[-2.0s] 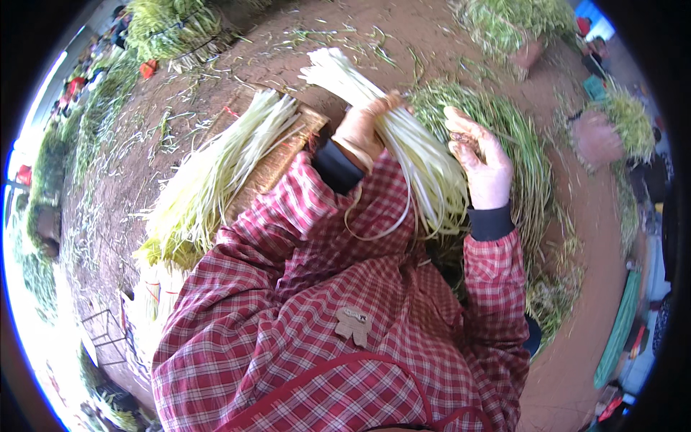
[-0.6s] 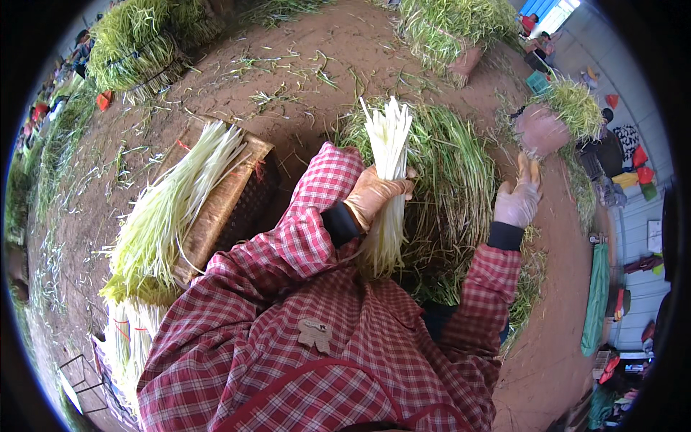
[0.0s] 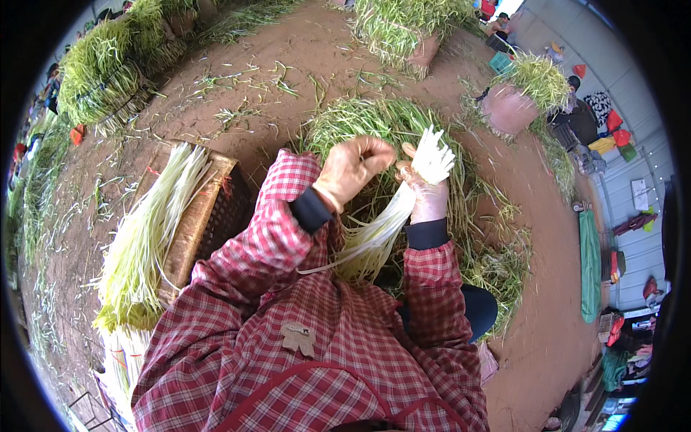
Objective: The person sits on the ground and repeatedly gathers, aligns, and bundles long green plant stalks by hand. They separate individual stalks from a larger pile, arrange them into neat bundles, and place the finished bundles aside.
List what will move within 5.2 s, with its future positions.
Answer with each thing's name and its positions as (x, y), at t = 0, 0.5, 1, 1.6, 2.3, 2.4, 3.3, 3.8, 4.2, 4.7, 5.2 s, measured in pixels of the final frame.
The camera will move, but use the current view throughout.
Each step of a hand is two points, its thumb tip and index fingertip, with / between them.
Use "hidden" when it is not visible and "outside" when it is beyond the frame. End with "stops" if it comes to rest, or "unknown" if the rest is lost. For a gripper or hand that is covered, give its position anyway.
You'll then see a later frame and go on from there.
bundle of pale yellow-white stalks: (397, 211) (398, 210) (400, 208) (398, 211) (394, 212) (392, 212) (444, 200) (541, 189) (549, 199) (539, 204) (540, 203)
left hand: (388, 160)/(389, 152) (428, 148)/(429, 139) (411, 229)/(416, 224) (412, 227)/(417, 224) (410, 225)/(416, 221) (410, 225)/(416, 222) (415, 171)/(415, 138) (359, 114)/(367, 107) (406, 155)/(417, 151) (419, 159)/(423, 153) (434, 212)/(442, 205)
right hand: (405, 171)/(414, 148) (409, 172)/(420, 154) (427, 171)/(429, 151) (433, 166)/(435, 153) (449, 181)/(448, 176) (451, 181)/(450, 174) (480, 149)/(482, 132) (620, 156)/(612, 142) (639, 182)/(632, 161) stops

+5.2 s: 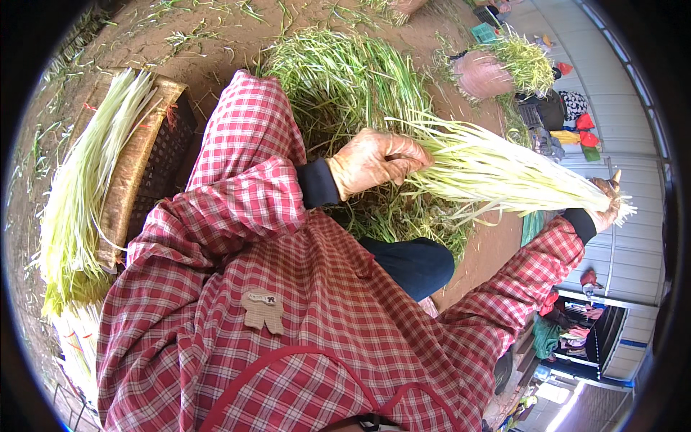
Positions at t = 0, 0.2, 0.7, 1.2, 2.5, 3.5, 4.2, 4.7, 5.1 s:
bundle of pale yellow-white stalks: (512, 177) (514, 179) (513, 180) (503, 192) (412, 137) (389, 150) (379, 156) (409, 153) (380, 155)
left hand: (417, 168)/(426, 162) (420, 173)/(428, 163) (441, 176)/(441, 171) (373, 114)/(374, 117) (415, 170)/(422, 159) (400, 108)/(401, 103) (403, 96)/(408, 91) (412, 79)/(417, 74) (419, 94)/(421, 90)
right hand: (616, 198)/(614, 177) (616, 195)/(614, 174) (613, 191)/(611, 162) (604, 211)/(604, 189) (442, 119)/(427, 86) (394, 116)/(409, 100) (391, 126)/(405, 110) (419, 123)/(438, 110) (403, 125)/(417, 111)

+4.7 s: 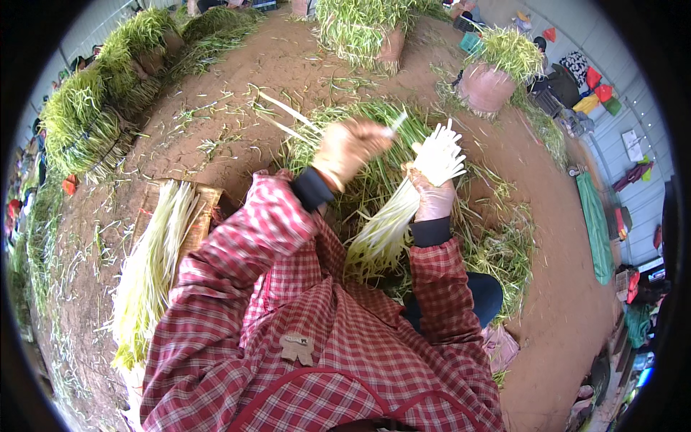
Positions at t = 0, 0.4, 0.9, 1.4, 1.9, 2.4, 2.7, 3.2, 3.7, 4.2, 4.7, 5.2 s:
bundle of pale yellow-white stalks: (404, 203) (387, 212) (338, 184) (108, 174) (138, 262) (152, 259) (158, 233) (175, 233) stops
small bunch of thin pale green stalks: hidden hidden hidden hidden hidden hidden hidden hidden (402, 155) (359, 189) (355, 187) (363, 178)
left hand: (381, 137)/(385, 130) (399, 146)/(401, 141) (380, 177)/(363, 126) (55, 136)/(53, 111) (161, 210)/(158, 207) (192, 205)/(173, 199) (186, 202)/(167, 191) (241, 163)/(239, 145) (375, 186)/(380, 185) (371, 194)/(374, 193) (368, 194)/(368, 194) (360, 182)/(366, 184)
right hand: (411, 171)/(426, 151) (403, 177)/(412, 159) (360, 145)/(377, 111) (375, 153)/(377, 118) (414, 217)/(411, 199) (367, 240)/(364, 225) (366, 223)/(366, 216) (442, 167)/(442, 168) (418, 182)/(416, 182) (379, 209)/(375, 208) (376, 206)/(372, 207) (377, 201)/(371, 202)

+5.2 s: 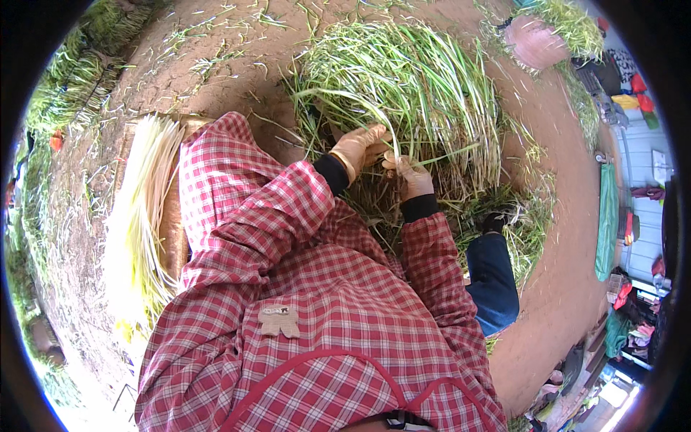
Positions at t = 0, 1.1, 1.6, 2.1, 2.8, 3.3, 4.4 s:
small bunch of thin pale green stalks: (385, 124) (358, 112) (368, 138) (369, 148) (364, 148) (351, 129) (370, 146)
left hand: (381, 130)/(387, 132) (369, 111)/(377, 108) (390, 134)/(399, 136) (399, 156)/(397, 155) (388, 152)/(390, 151) (380, 135)/(374, 132) (395, 161)/(391, 157)
right hand: (400, 157)/(391, 156) (475, 140)/(480, 139) (428, 178)/(423, 174) (404, 174)/(398, 173) (398, 175)/(395, 173) (397, 193)/(398, 194) (400, 141)/(399, 142)

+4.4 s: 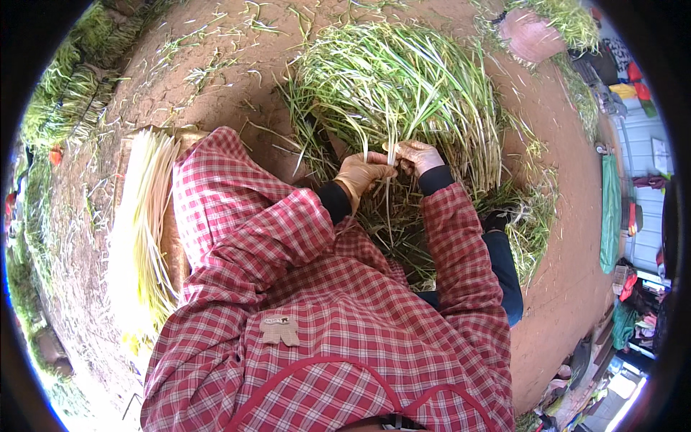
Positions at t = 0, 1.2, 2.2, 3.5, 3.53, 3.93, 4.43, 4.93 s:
small bunch of thin pale green stalks: (366, 153) (354, 131) (358, 152) (360, 143) (360, 144) (362, 149) (372, 163) (359, 149)
left hand: (392, 167)/(388, 164) (374, 131)/(381, 131) (382, 157)/(380, 154) (380, 141)/(384, 137) (380, 141)/(386, 137) (366, 138)/(383, 146) (383, 146)/(398, 153) (375, 141)/(387, 142)
right hand: (397, 146)/(395, 147) (393, 137)/(392, 138) (395, 174)/(390, 174) (402, 215)/(408, 200) (392, 210)/(397, 196) (373, 197)/(366, 196) (386, 200)/(378, 210) (438, 145)/(442, 146)

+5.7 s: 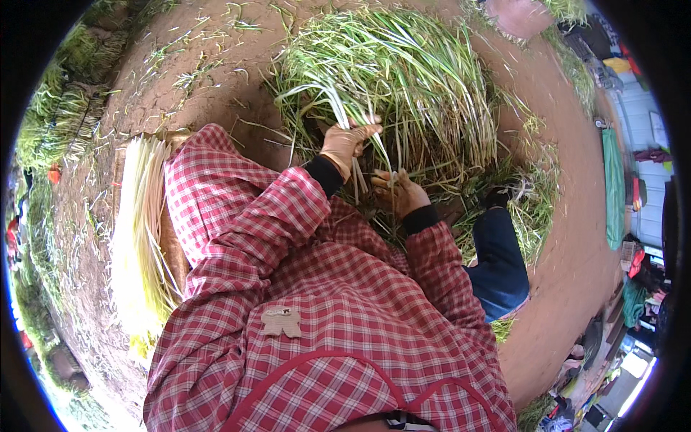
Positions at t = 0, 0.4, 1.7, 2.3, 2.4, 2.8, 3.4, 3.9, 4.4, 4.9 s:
small bunch of thin pale green stalks: (345, 127) (353, 145) (343, 120) (341, 130) (341, 127) (346, 130) (355, 137) (355, 137) (354, 137) (342, 127)
left hand: (373, 126)/(370, 130) (375, 147)/(376, 144) (365, 118)/(372, 121) (349, 108)/(362, 105) (354, 111)/(367, 109) (362, 117)/(376, 119) (380, 140)/(380, 140) (382, 138)/(375, 140) (383, 136)/(373, 138) (372, 128)/(371, 126)
right hand: (400, 168)/(382, 172) (389, 158)/(385, 157) (383, 158)/(382, 157) (443, 89)/(444, 84) (432, 95)/(433, 92) (430, 90)/(435, 86) (391, 170)/(384, 168) (389, 152)/(386, 153) (391, 153)/(388, 155) (398, 159)/(388, 160)

